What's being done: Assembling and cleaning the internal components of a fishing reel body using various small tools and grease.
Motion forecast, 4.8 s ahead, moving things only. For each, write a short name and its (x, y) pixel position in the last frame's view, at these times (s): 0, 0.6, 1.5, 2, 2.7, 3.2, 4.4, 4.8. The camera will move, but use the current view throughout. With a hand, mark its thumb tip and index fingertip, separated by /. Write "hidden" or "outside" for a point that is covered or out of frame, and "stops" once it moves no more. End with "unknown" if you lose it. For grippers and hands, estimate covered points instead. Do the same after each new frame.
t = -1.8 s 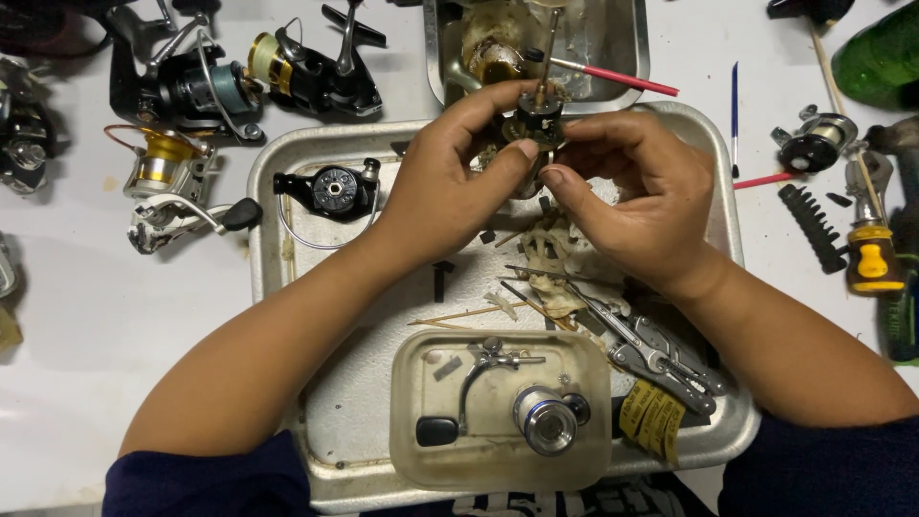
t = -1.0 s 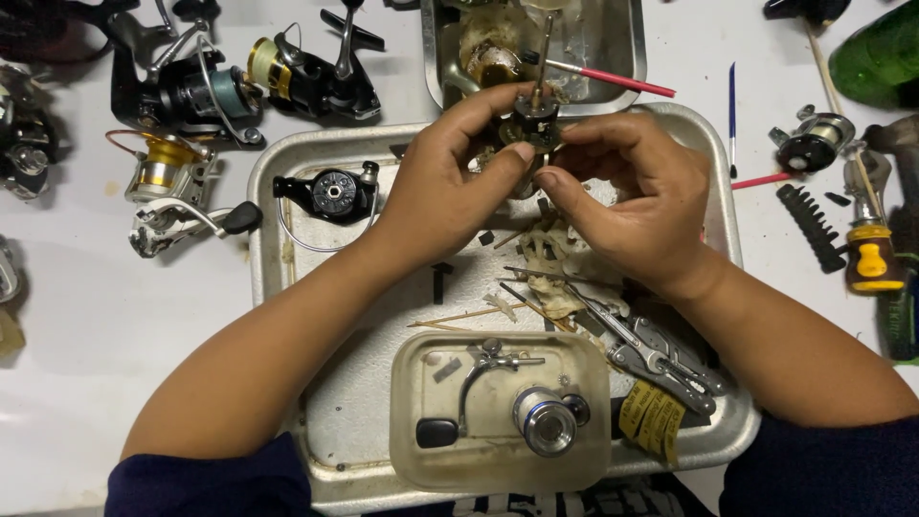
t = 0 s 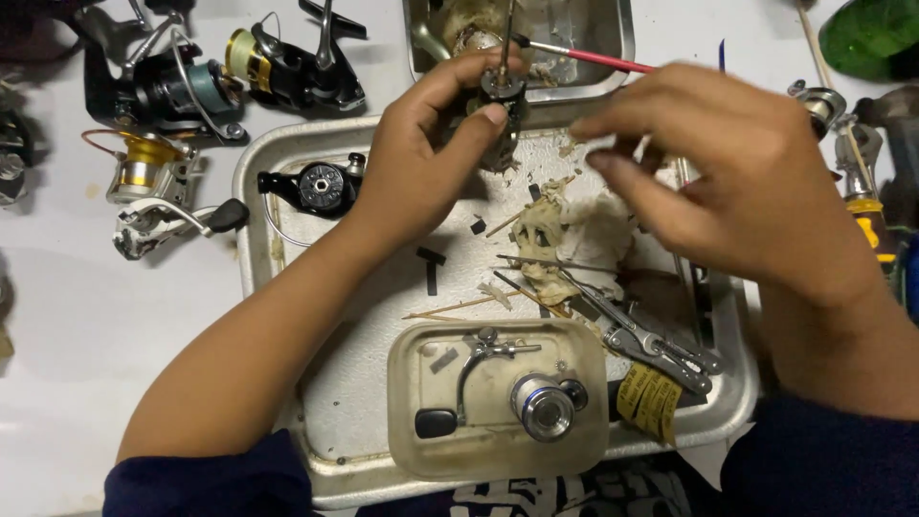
fishing reel body with shaft: (498, 103) (481, 90) (484, 90) (508, 121) (520, 129) (486, 92) (485, 118) (482, 111)
thin wooden skewer: (528, 207) (527, 209) (562, 163) (670, 104) (656, 164) (653, 67) hidden hidden
left hand: (497, 110)/(516, 61) (475, 91)/(495, 49) (480, 95)/(501, 45) (503, 120)/(532, 82) (520, 135)/(539, 96) (483, 93)/(498, 42) (470, 96)/(462, 115) (466, 92)/(458, 117)
right hand: (596, 147)/(581, 132) (557, 234)/(554, 228) (552, 169)/(529, 139) (654, 110)/(688, 94) (611, 166)/(648, 161) (640, 114)/(599, 89) (503, 300)/(536, 296) (498, 301)/(527, 295)

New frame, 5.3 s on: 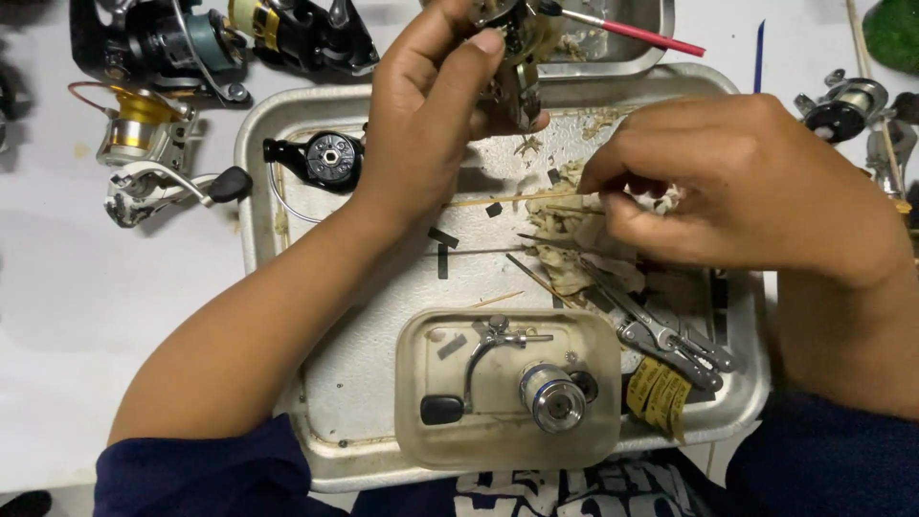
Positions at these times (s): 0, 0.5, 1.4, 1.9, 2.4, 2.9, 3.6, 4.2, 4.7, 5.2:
fishing reel body with shaft: (510, 43) (526, 57) (585, 48) (586, 54) stops
thin wooden skewer: (538, 197) (576, 204) (795, 69) (738, 83) (742, 81) (740, 89) (727, 96) (727, 100) (728, 97) (732, 92)
left hand: (495, 38)/(514, 17) (516, 63)/(537, 6) (586, 43)/outside (585, 54)/(604, 15) (586, 58)/(606, 31) (580, 60)/(595, 19) (583, 62)/(606, 20) (583, 63)/(604, 13) (583, 64)/(605, 7) (584, 63)/(603, 5)
right hand: (601, 195)/(605, 187) (537, 231)/(507, 215) (658, 98)/(693, 93) (634, 108)/(668, 96) (635, 106)/(667, 96) (631, 110)/(663, 98) (627, 107)/(651, 100) (625, 115)/(650, 108) (629, 104)/(651, 103) (630, 106)/(655, 106)

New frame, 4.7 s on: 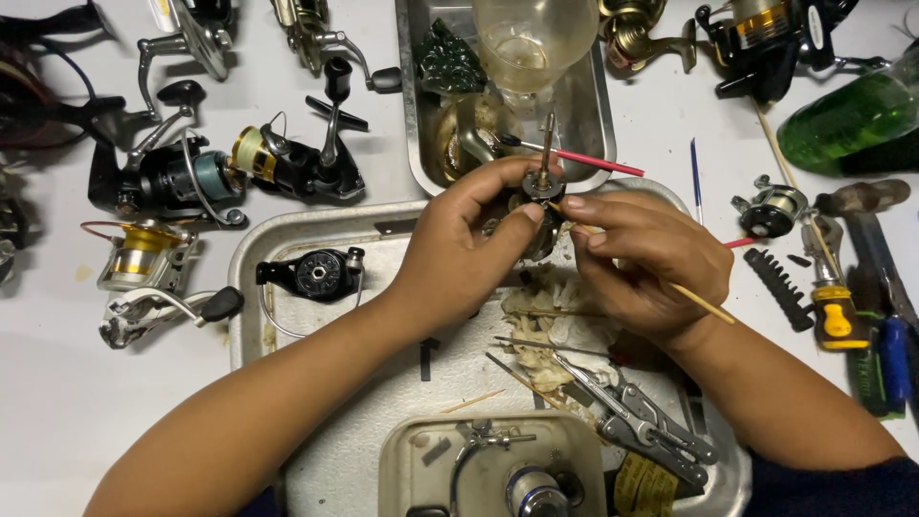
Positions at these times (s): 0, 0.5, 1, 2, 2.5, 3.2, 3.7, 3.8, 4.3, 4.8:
fishing reel body with shaft: (538, 203) (539, 202) (539, 200) (536, 198) (535, 193) (522, 210) (522, 209) (523, 210) (515, 210) (515, 209)
thin wooden skewer: (643, 266) (644, 262) (652, 248) (643, 215) (648, 231) (614, 277) (612, 280) (609, 280) stops
left hand: (535, 208)/(549, 162) (535, 208)/(548, 160) (536, 207)/(545, 159) (548, 219)/(555, 161) (549, 214)/(552, 155) (529, 220)/(546, 178) (530, 227)/(547, 186) stops
right hand: (577, 240)/(594, 243) (578, 242)/(597, 245) (582, 227)/(606, 237) (563, 207)/(573, 202) (566, 197)/(575, 192) (571, 243)/(563, 210) (561, 231)/(562, 211) (563, 231)/(561, 211) (569, 223)/(562, 206) (560, 217)/(562, 206)

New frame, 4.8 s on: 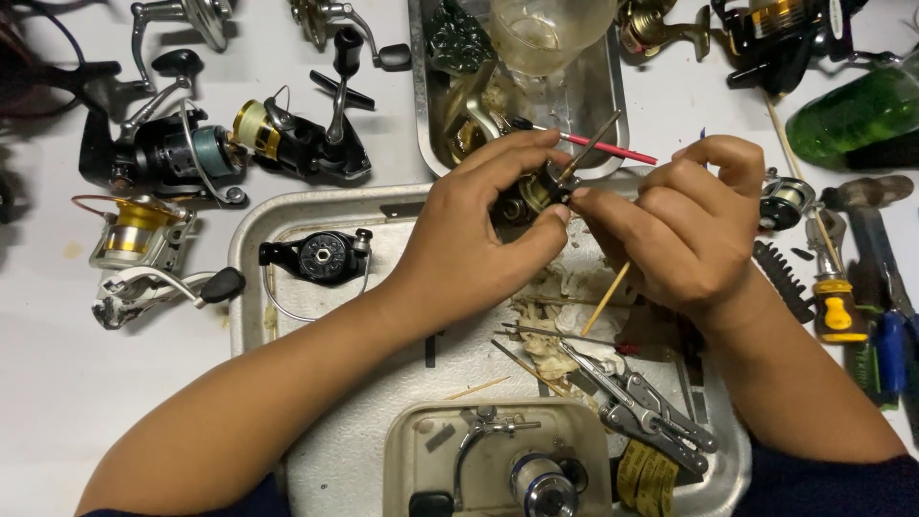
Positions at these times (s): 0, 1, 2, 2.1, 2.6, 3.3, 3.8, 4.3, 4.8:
fishing reel body with shaft: (536, 192) (553, 196) stops
thin wooden skewer: (626, 266) (806, 163) (725, 151) (725, 151) (730, 156) (734, 157) (736, 158) (723, 163) (722, 170)
left hand: (556, 215)/(571, 163) (560, 203)/(573, 165) (561, 204)/(580, 173) (561, 205)/(582, 175) (562, 207)/(584, 180) (559, 209)/(571, 168) (562, 206)/(583, 173) (556, 206)/(585, 184) (551, 207)/(580, 174)
right hand: (584, 202)/(586, 191) (771, 161)/(683, 140) (653, 174)/(682, 159) (653, 175)/(679, 162) (664, 180)/(684, 166) (662, 180)/(685, 169) (668, 181)/(688, 168) (652, 185)/(676, 173) (651, 191)/(671, 180)

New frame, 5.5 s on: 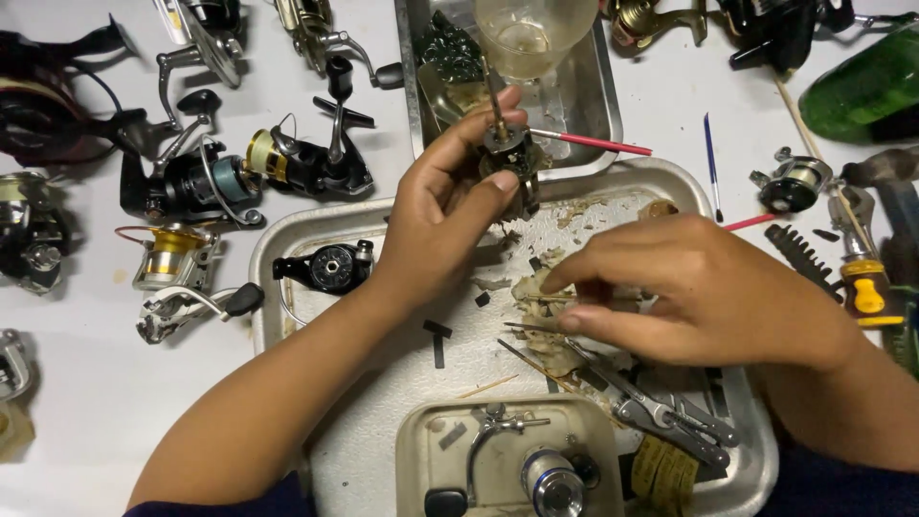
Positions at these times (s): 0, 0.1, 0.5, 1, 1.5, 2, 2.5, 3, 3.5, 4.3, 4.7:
fishing reel body with shaft: (508, 161) (514, 160) (531, 170) (533, 170) (535, 170) (534, 172) (532, 187) (528, 179) (530, 174) stops
thin wooden skewer: (718, 309) (487, 340) stops
left hand: (511, 182)/(520, 112) (519, 184)/(527, 118) (538, 195)/(540, 128) (540, 199)/(543, 131) (543, 199)/(542, 128) (544, 201)/(541, 129) (550, 220)/(555, 151) (550, 211)/(550, 141) (542, 205)/(545, 133) (539, 194)/(540, 130) (542, 192)/(539, 129)
right hand: (562, 325)/(548, 290) (563, 268)/(563, 241) (555, 206)/(570, 198) (562, 199)/(572, 186) (554, 210)/(563, 207) (547, 214)/(574, 202) (538, 230)/(573, 213) (550, 217)/(570, 190) (540, 220)/(555, 211) (565, 191)/(564, 185) (551, 207)/(556, 199)

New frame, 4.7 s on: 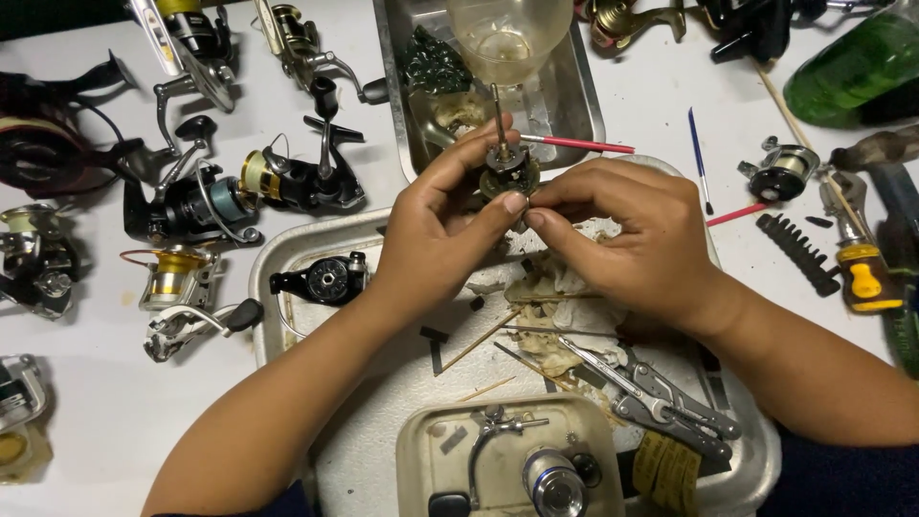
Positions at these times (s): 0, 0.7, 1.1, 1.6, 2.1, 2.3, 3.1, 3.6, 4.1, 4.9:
fishing reel body with shaft: (508, 174) (506, 178) (491, 175) (485, 172) (495, 180) (503, 190) (508, 189) (516, 186) stops
small red-handled brush: hidden hidden (683, 274) (683, 274) (683, 274) (683, 274) (679, 258) (736, 213) (642, 191) (622, 193)
left hand: (520, 196)/(515, 134) (513, 197)/(515, 132) (490, 182)/(502, 122) (512, 196)/(496, 157) (523, 204)/(511, 144) (528, 219)/(521, 149) (531, 221)/(526, 146) (545, 226)/(522, 146) (545, 221)/(520, 138) (545, 219)/(523, 138)
right hand: (530, 209)/(534, 201) (523, 226)/(530, 220) (675, 164)/(671, 129) (580, 295)/(557, 274) (695, 231)/(698, 223) (692, 237)/(705, 245) (674, 253)/(708, 262) (726, 207)/(733, 195) (649, 172)/(649, 181) (631, 175)/(630, 184)

